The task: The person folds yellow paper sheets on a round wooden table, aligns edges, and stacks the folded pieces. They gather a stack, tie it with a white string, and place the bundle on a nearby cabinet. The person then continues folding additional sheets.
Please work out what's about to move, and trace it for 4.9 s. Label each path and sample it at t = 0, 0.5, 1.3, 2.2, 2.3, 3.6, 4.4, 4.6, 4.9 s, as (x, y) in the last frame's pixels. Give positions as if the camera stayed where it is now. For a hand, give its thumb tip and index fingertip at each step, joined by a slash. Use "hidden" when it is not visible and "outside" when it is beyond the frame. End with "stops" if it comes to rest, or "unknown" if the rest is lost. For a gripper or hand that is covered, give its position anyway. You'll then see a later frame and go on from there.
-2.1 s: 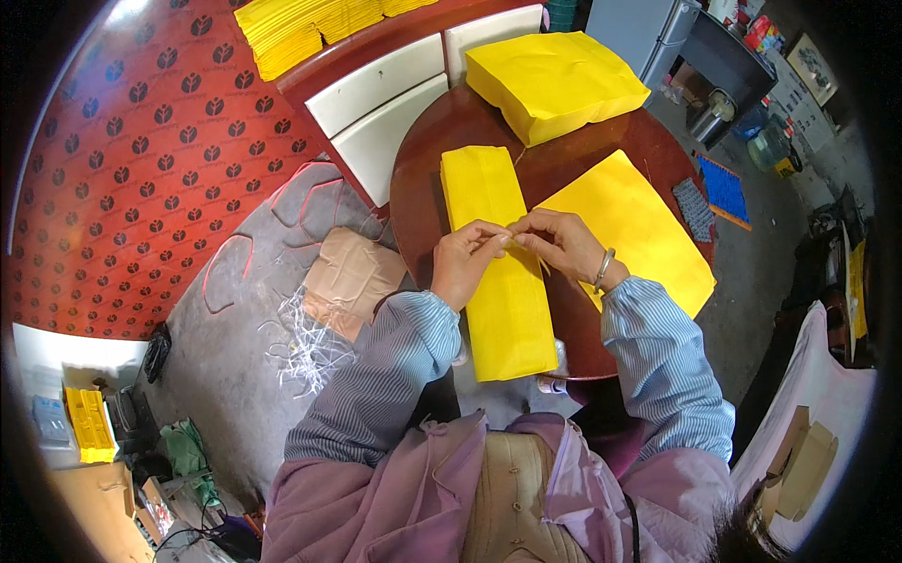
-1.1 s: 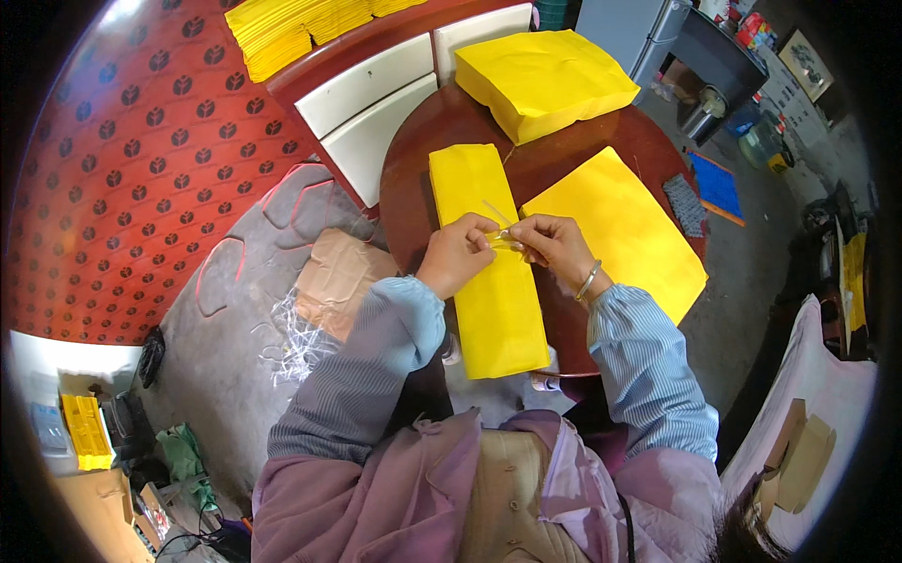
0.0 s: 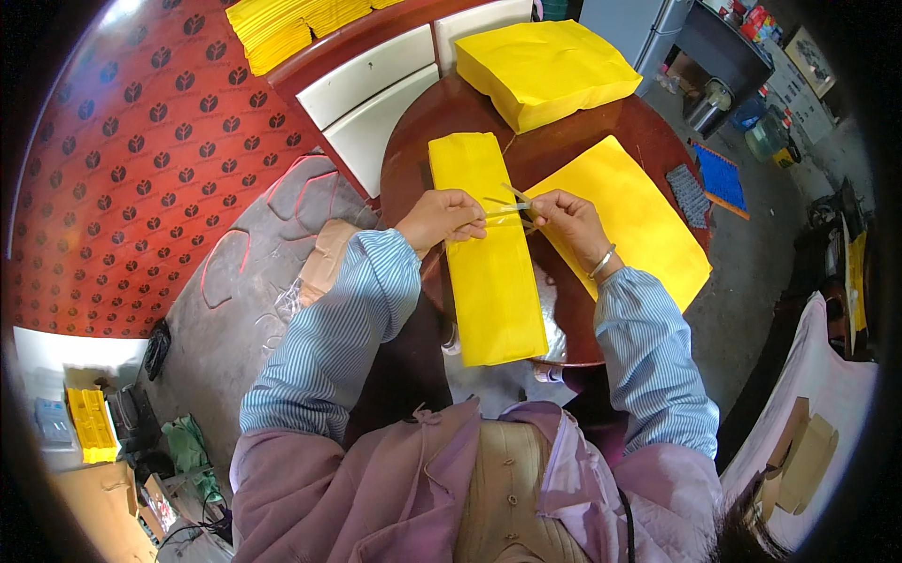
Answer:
translucent white plastic string: (505, 211) (507, 212) (518, 232) (535, 223) (536, 224) (432, 242) stops
left hand: (477, 207)/(478, 215) (483, 219)/(482, 222) (482, 216)/(483, 221) (472, 202)/(474, 209) (473, 199)/(475, 208) (336, 234)/(344, 232) (340, 240)/(347, 238) (339, 238)/(345, 234) (326, 232)/(331, 230)
right hand: (535, 203)/(530, 209) (539, 196)/(540, 193) (483, 315)/(490, 311) (451, 328)/(450, 318) (476, 301)/(477, 295) (490, 294)/(486, 279) stops

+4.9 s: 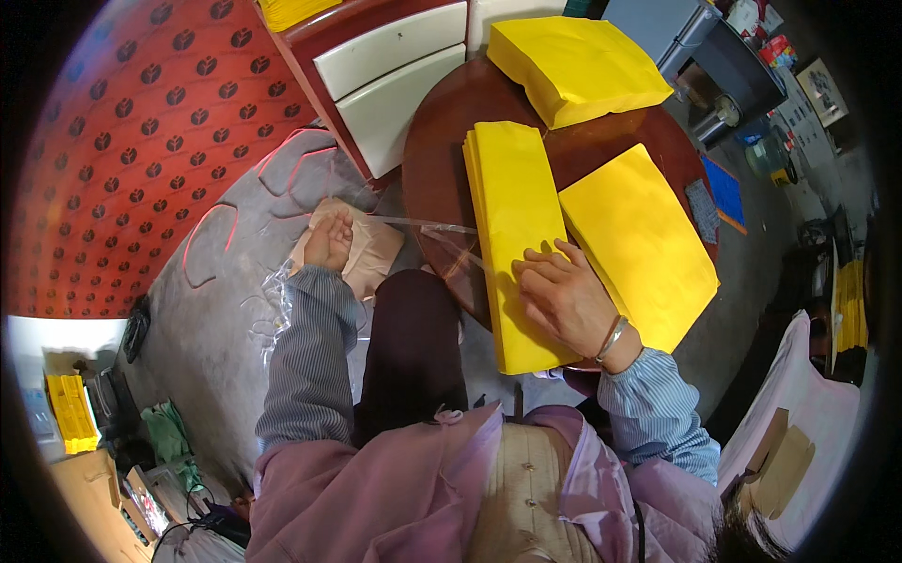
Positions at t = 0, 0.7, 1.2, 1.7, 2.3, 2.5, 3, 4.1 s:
long stack of folded yellow paper: (521, 245) (521, 245) (521, 245) (521, 245) (521, 245) (521, 245) (524, 254) (543, 264)
translucent white plastic string: (440, 227) (399, 230) (421, 197) (366, 205) (438, 370) (462, 341) (449, 329) (459, 317)
left hand: (328, 213)/(334, 210) (278, 216)/(282, 212) (228, 314)/(232, 311) (244, 351)/(245, 343) (440, 375)/(449, 391) (453, 352)/(469, 356) (470, 332)/(487, 322) (493, 343)/(501, 327)
right hand: (524, 299)/(520, 283) (469, 231)/(467, 245) (583, 98)/(569, 114) (555, 174)/(537, 207) (583, 383)/(575, 397) (585, 357)/(577, 369) (586, 298)/(581, 313) (588, 312)/(583, 326)

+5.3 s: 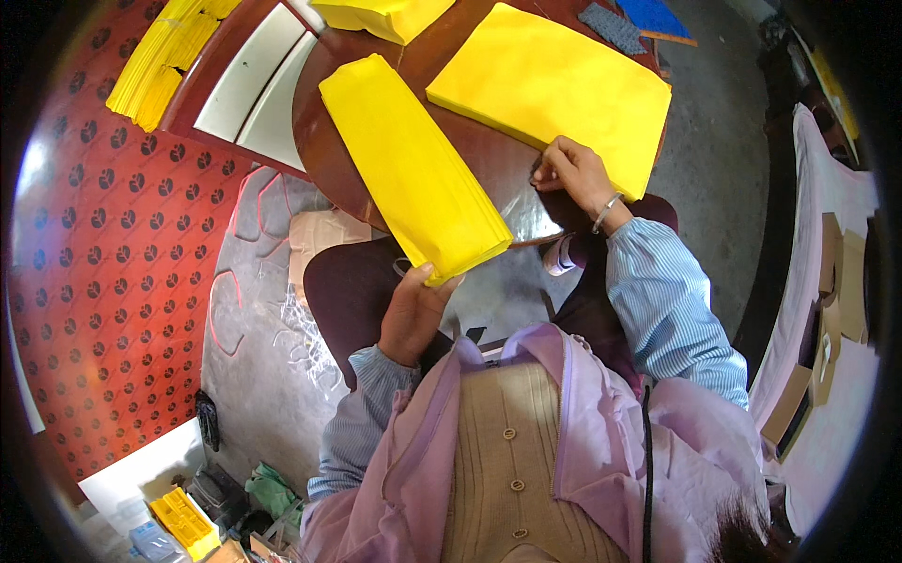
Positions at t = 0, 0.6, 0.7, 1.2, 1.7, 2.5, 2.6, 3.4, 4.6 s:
long stack of folded yellow paper: (413, 166) (415, 161) (417, 163) (414, 163) (414, 163) (409, 160) (409, 159) (397, 149) (403, 151)
translucent white plastic string: (402, 265) (487, 159) (487, 160) (469, 138) (455, 114) (455, 114) (455, 114) (455, 114) (333, 154)
left hand: (429, 266)/(445, 246) (407, 255)/(436, 248) (403, 256)/(430, 250) (346, 190)/(362, 197) (324, 172)/(307, 145) (437, 175)/(400, 130) (437, 174)/(401, 130) (434, 166)/(403, 128) (348, 167)/(341, 168)
right hand: (546, 145)/(543, 165) (483, 100)/(485, 116) (486, 99)/(488, 116) (480, 97)/(489, 96) (476, 84)/(468, 65) (488, 181)/(484, 161) (489, 190)/(486, 169) (428, 224)/(412, 194) unknown

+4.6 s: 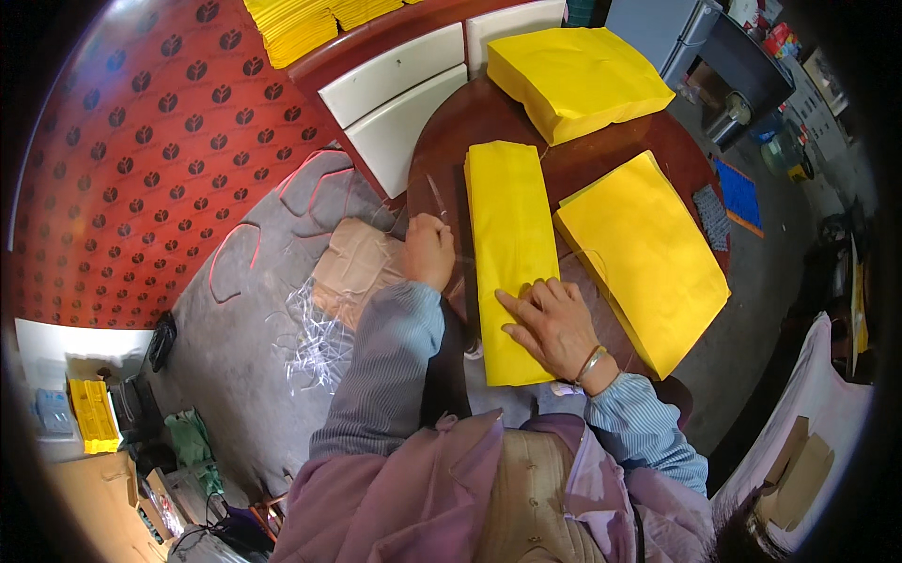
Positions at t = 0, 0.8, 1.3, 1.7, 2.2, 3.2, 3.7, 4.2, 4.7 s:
translucent white plastic string: (444, 214) (519, 248) (514, 234) (523, 231) (524, 244) (537, 242) stops
left hand: (444, 227)/(437, 224) (502, 258)/(504, 254) (494, 246)/(494, 245) (509, 250)/(511, 245) (531, 259)/(525, 250) (529, 243)/(524, 246) (524, 251)/(521, 247) (513, 245)/(518, 241) (526, 259)/(529, 247)

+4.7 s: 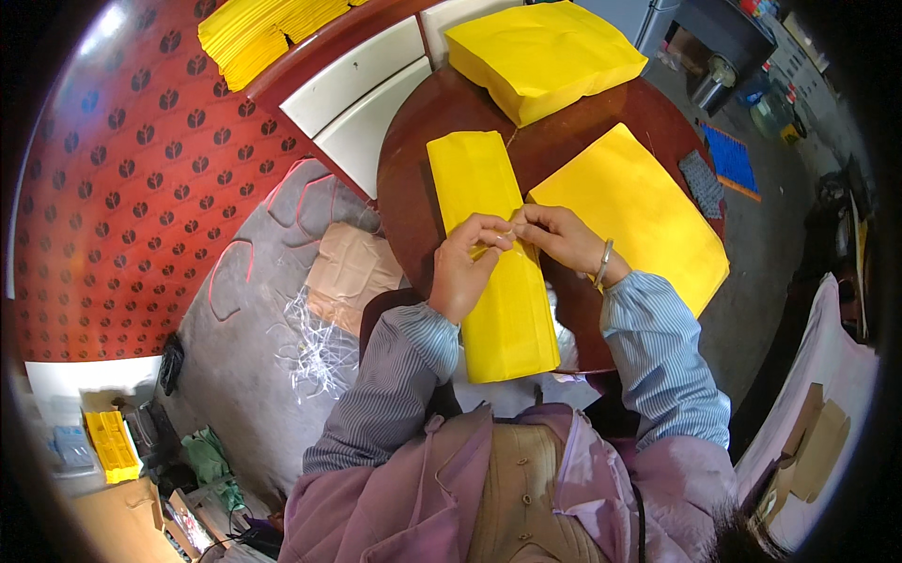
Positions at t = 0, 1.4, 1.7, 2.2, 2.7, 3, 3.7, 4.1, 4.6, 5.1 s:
left hand: (500, 248)/(502, 236) (499, 241)/(499, 235) (470, 229)/(472, 225) (473, 232)/(474, 229) (518, 208)/(517, 197) (509, 234)/(508, 221) (511, 244)/(510, 240) (517, 249)/(520, 245) (506, 236)/(502, 221) (509, 239)/(508, 229)
right hand: (517, 230)/(514, 236) (539, 227)/(535, 225) (546, 236)/(541, 233) (572, 210)/(560, 219) (513, 234)/(507, 230) (526, 222)/(517, 227) (533, 236)/(535, 232) (531, 224)/(537, 221) (521, 240)/(525, 240) (538, 244)/(540, 244)

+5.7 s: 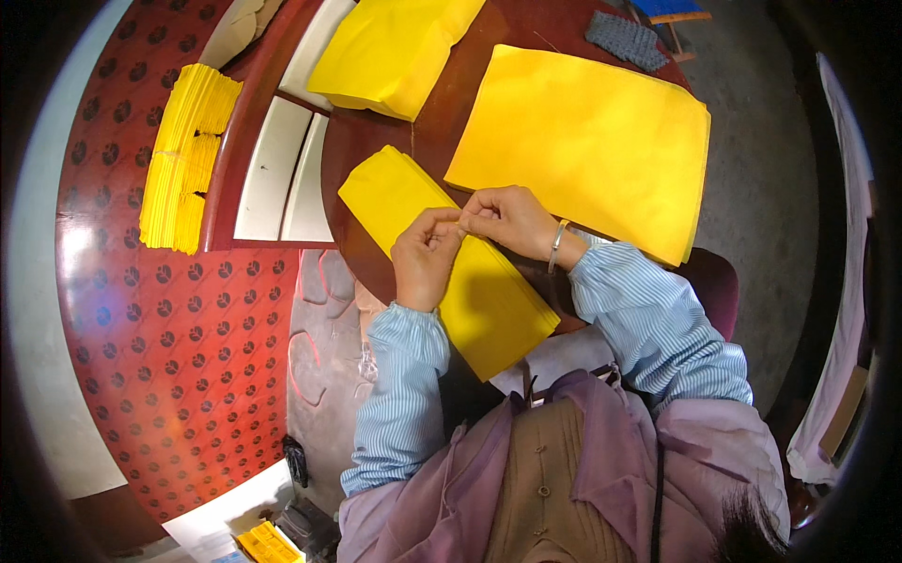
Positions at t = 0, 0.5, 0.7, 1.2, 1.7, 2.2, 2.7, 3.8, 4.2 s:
left hand: (459, 228)/(457, 222) (456, 230)/(459, 226) (455, 232)/(457, 227) (449, 234)/(450, 219) (455, 236)/(450, 211) (455, 235)/(445, 213) (454, 239)/(437, 216) (449, 240)/(437, 214) (390, 217)/(385, 195)
right hand: (461, 223)/(466, 224) (465, 229)/(471, 228) (465, 231)/(466, 224) (462, 229)/(469, 228) (463, 230)/(471, 228) (462, 235)/(470, 230) (464, 235)/(470, 232) (488, 219)/(495, 215) (492, 286)/(489, 271)

